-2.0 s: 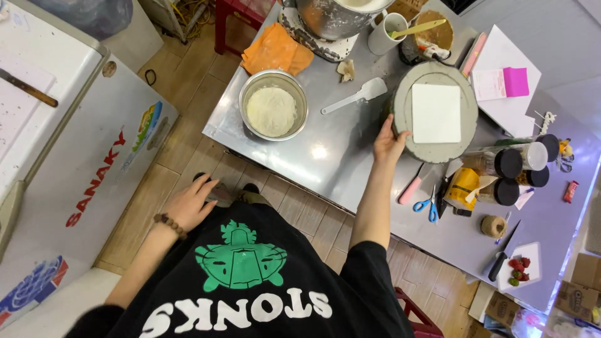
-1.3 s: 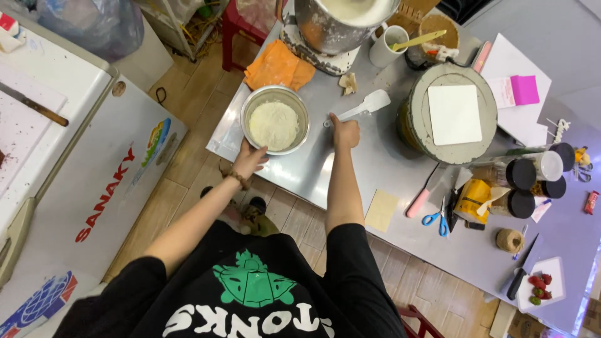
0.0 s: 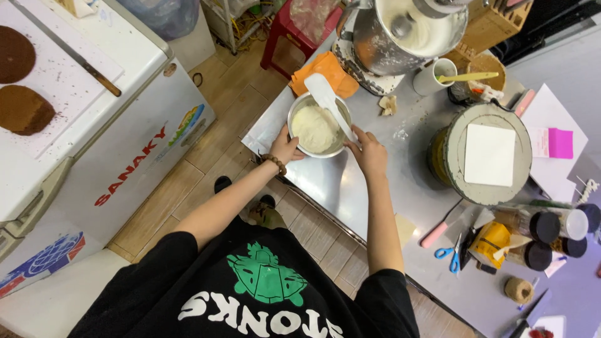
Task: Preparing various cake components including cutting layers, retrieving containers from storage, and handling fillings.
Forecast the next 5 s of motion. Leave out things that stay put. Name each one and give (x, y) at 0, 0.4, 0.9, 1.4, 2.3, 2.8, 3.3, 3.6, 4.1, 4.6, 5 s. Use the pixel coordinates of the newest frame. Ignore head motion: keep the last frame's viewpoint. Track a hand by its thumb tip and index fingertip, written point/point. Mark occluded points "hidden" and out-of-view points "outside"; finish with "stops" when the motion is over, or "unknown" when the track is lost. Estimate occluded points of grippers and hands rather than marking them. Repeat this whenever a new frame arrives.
beige plastic scraper: (405, 230) (397, 234) (426, 245) hidden hidden hidden hidden hidden hidden hidden (436, 248)
white-topped chocolate layer dessert cup: hidden hidden hidden hidden hidden outside outside outside outside outside (64, 228)
left hand: (298, 139)/(292, 121) (302, 129)/(298, 112) (260, 152)/(263, 147) (91, 213)/(96, 203) outside outside outside outside outside outside (45, 272)/(99, 208)
right hand: (344, 145)/(355, 128) (397, 222)/(417, 224) (424, 256)/(426, 260) (318, 181)/(322, 174) outside outside outside outside outside outside (226, 296)/(264, 275)

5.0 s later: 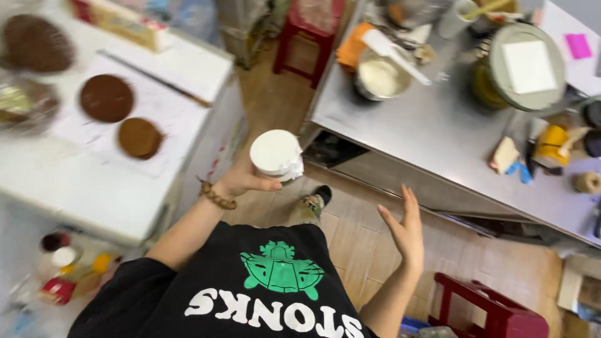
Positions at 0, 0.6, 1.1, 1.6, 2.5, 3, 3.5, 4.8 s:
white-topped chocolate layer dessert cup: (276, 156) (379, 99) (366, 36) (428, 49) (524, 175) (504, 130) (458, 76) (545, 86)
crumpled tan-orange cloth: hidden hidden hidden hidden outside outside (538, 62) outside
left hand: (276, 189)/(289, 140) (393, 121)/(385, 87) (378, 60)/(374, 24) (419, 75)/(440, 52) (512, 193)/(543, 175) (496, 150)/(528, 126) (460, 98)/(476, 65) (544, 111)/(546, 79)
right hand: (379, 207)/(403, 183) (461, 136)/(473, 120) (437, 97)/(433, 89) (497, 208)/(521, 208) outside (560, 235)/(548, 221) (510, 133)/(495, 130) (580, 116)/(577, 97)

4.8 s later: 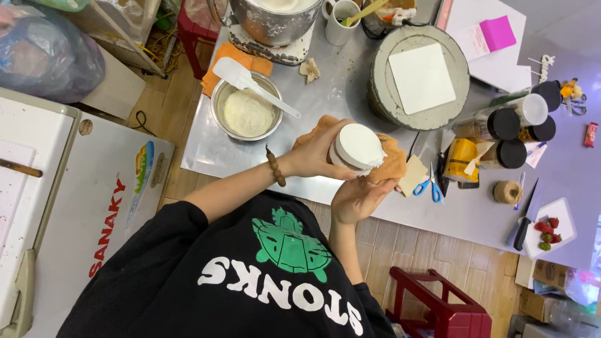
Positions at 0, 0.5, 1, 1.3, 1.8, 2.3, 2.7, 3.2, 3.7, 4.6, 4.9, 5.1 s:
beige plastic scraper: (413, 176) (413, 176) (413, 176) (413, 176) (413, 176) (413, 176) (413, 176) (413, 176) (412, 167) (350, 158) stops
white-topped chocolate layer dessert cup: (357, 148) (363, 130) (362, 122) (341, 97) (324, 103) (335, 152) (317, 147) (306, 156) (310, 161) (317, 178) (315, 176) (316, 172)
crumpled tan-orange cloth: (387, 161) (394, 153) (395, 152) (356, 151) (344, 180) (382, 166) (351, 162) (335, 166) (326, 170) stops
left hand: (352, 182)/(365, 135) (369, 172)/(353, 109) (360, 155)/(350, 96) (322, 100)/(345, 74) (297, 100)/(348, 81) (329, 183)/(349, 114) (309, 181)/(321, 129) (303, 186)/(308, 136) (310, 194)/(311, 142) (312, 208)/(333, 160) (311, 210)/(334, 163) (313, 205)/(332, 158)
right hand: (389, 189)/(399, 156) (388, 167)/(402, 143) (393, 168)/(404, 142) (399, 163)/(401, 136) (377, 181)/(362, 168) (383, 168)/(390, 154) (329, 163)/(334, 157) (321, 163)/(328, 160) (392, 176)/(413, 169) (386, 194)/(348, 156) (386, 204)/(338, 165) (387, 209)/(341, 170)

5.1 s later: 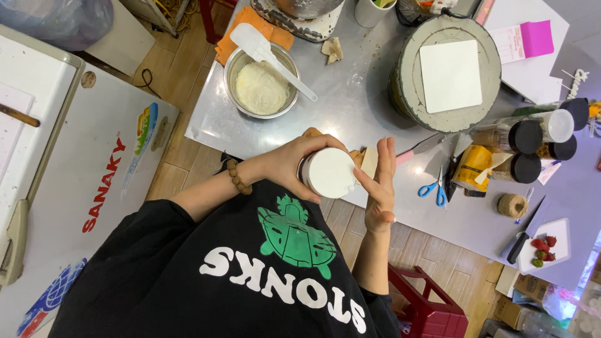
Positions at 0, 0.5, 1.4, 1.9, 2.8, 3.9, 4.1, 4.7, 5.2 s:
white-topped chocolate layer dessert cup: (329, 173) (331, 151) (372, 131) (358, 145) outside outside stops
left hand: (317, 203)/(345, 157) (329, 184)/(341, 128) (369, 156)/(362, 104) (333, 133)/(339, 117) (35, 209)/outside outside (18, 328)/outside (87, 321)/outside (81, 316)/(65, 336)
right hand: (395, 219)/(351, 170) (402, 207)/(374, 166) (354, 165)/(397, 139) (344, 162)/(402, 124) (156, 176)/(145, 135) (1, 221)/outside outside outside outside

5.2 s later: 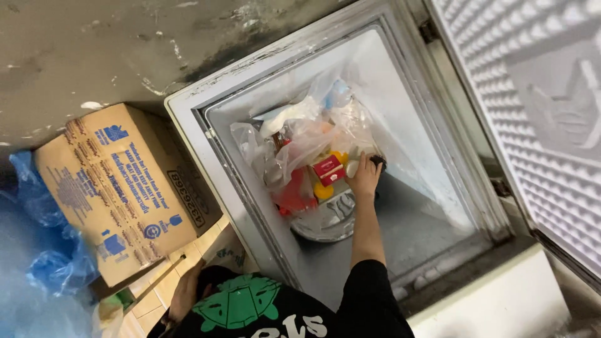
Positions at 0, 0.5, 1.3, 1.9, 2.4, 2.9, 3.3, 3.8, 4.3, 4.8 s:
white-topped pale dessert cup: (354, 169) outside hidden hidden outside outside outside outside hidden hidden
yellow-topped dessert cup: (339, 157) (339, 157) (339, 157) (339, 157) (370, 178) outside outside outside outside outside
left hand: (209, 285)/(200, 259) (239, 292)/(247, 264) (215, 281)/(206, 257) (215, 262)/(205, 239) (252, 265)/(251, 249) outside/(472, 308) outside outside outside outside
right hand: (343, 178)/(365, 151) outside (346, 184)/(376, 174) (352, 147)/(358, 135) (362, 181)/(395, 184) outside outside unknown

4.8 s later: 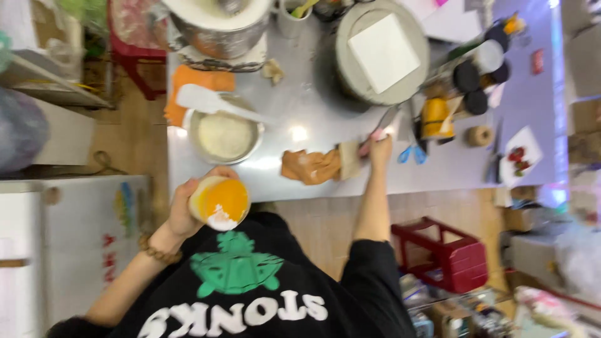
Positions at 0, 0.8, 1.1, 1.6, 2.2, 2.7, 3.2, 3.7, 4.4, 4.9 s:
yellow-topped dessert cup: (221, 202) (308, 143) (323, 148) (324, 153) (317, 143) (264, 158) (252, 153) (272, 146) (272, 149) (280, 148)
pink-handled palette knife: (380, 131) (424, 174) (384, 171) (373, 182) (367, 178) (297, 72) (329, 98) (374, 150) (364, 157) (367, 167)
left hand: (193, 180)/(234, 183) (300, 113)/(311, 136) (310, 112)/(316, 158) (317, 120)/(314, 166) (306, 135)/(319, 127) (222, 148)/(263, 132) (216, 145)/(249, 128) (262, 177)/(264, 120) (273, 184)/(261, 131) (283, 186)/(270, 145)
right hand: (369, 136)/(386, 134) (449, 193)/(442, 189) (420, 188)/(418, 178) (407, 194)/(404, 185) (393, 200)/(387, 195) (328, 113)/(319, 92) (347, 126)/(340, 106) (424, 165)/(418, 155) (407, 173)/(405, 162) (411, 177)/(401, 169)

